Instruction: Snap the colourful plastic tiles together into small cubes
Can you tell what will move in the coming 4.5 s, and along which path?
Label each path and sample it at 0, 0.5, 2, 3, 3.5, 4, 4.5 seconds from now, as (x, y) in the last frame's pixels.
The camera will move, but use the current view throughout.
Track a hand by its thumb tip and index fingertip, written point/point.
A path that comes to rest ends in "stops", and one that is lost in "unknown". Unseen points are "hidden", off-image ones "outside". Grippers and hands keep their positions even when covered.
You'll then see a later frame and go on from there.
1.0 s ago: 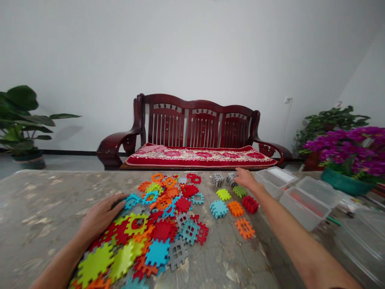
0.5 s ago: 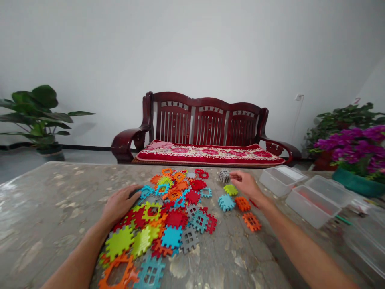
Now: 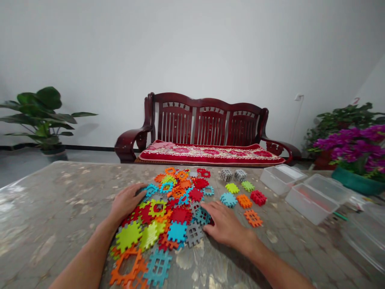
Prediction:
blue four-hole grid tile: (202, 216) (204, 221) (210, 213) stops
blue window tile: (208, 191) (208, 191) (210, 191) (216, 190) (216, 188) (220, 179) (215, 199)
right hand: (207, 227)/(200, 207) (210, 211)/(203, 205) (218, 193)/(211, 190) (211, 228)/(207, 208) (216, 193)/(214, 184) (219, 182)/(212, 175) (220, 208)/(209, 192)

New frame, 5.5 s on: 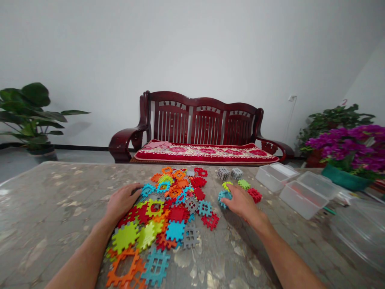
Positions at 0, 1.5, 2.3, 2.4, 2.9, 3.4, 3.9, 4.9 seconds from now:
blue four-hole grid tile: (205, 208) (204, 208) (214, 188) (215, 188) (222, 203) stops
stack of blue tiles: (224, 199) (224, 199) (224, 199) (224, 199) (223, 198) (222, 196) (221, 197) (217, 195)
right hand: (224, 198)/(225, 185) (205, 217)/(202, 195) (219, 191)/(210, 180) (219, 190)/(211, 180) (223, 202)/(222, 186) (223, 205)/(221, 189) (226, 205)/(221, 194) (222, 203)/(216, 189)

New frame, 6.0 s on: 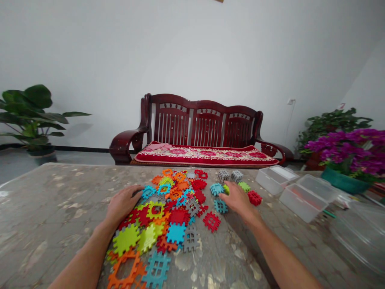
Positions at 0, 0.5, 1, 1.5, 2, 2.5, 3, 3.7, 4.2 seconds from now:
grey four-hole grid tile: (192, 206) (192, 206) (193, 206) (198, 202) (218, 203) (217, 205) (215, 206) (231, 177) (226, 170)
right hand: (221, 193)/(223, 182) (221, 210)/(218, 206) (203, 216)/(194, 199) (203, 207)/(195, 196) (222, 206)/(216, 191) (223, 210)/(218, 197) (218, 214)/(215, 194) (232, 183)/(229, 168) (229, 176)/(223, 163)

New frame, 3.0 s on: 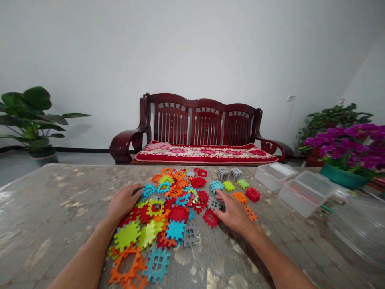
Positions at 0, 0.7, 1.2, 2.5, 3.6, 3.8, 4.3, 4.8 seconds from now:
grey four-hole grid tile: (214, 203) (230, 174) (225, 168) (222, 169) stops
grey four-hole grid tile: (191, 234) (191, 234) (191, 234) (193, 233) (199, 225) (208, 207) (208, 210) (206, 208)
right hand: (218, 211)/(214, 191) (231, 180)/(228, 166) (228, 173)/(222, 161) (195, 243)/(188, 225) (209, 231)/(199, 212) (217, 213)/(209, 198) (206, 216)/(208, 196) (208, 214)/(208, 195)

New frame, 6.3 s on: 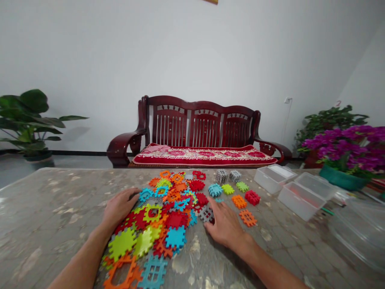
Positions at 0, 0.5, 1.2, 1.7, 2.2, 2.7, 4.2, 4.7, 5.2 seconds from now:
grey four-hole grid tile: (206, 214) (216, 190) (222, 172) stops
solid red tile: (202, 200) (202, 200) (202, 200) (202, 198) (207, 207) (209, 215) (253, 194) stops
right hand: (209, 222)/(207, 197) (217, 193)/(220, 178) (222, 173)/(228, 165) (201, 203)/(198, 193) (213, 210)/(205, 204) (211, 222)/(210, 204) (255, 197)/(260, 188) (255, 198)/(260, 189) (235, 204)/(231, 199)

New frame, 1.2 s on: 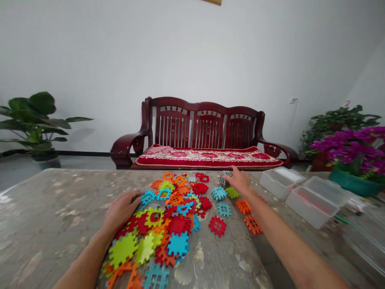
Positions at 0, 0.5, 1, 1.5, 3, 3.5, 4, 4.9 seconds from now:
solid red tile: (205, 204) (205, 202) (211, 212) (213, 221) (259, 198) (259, 199) stops
right hand: (226, 176)/(232, 167) (205, 207)/(201, 197) (217, 215)/(208, 208) (215, 228)/(214, 208) (261, 202)/(266, 192) (261, 202)/(266, 193) (240, 209)/(236, 204) (216, 232)/(212, 216)

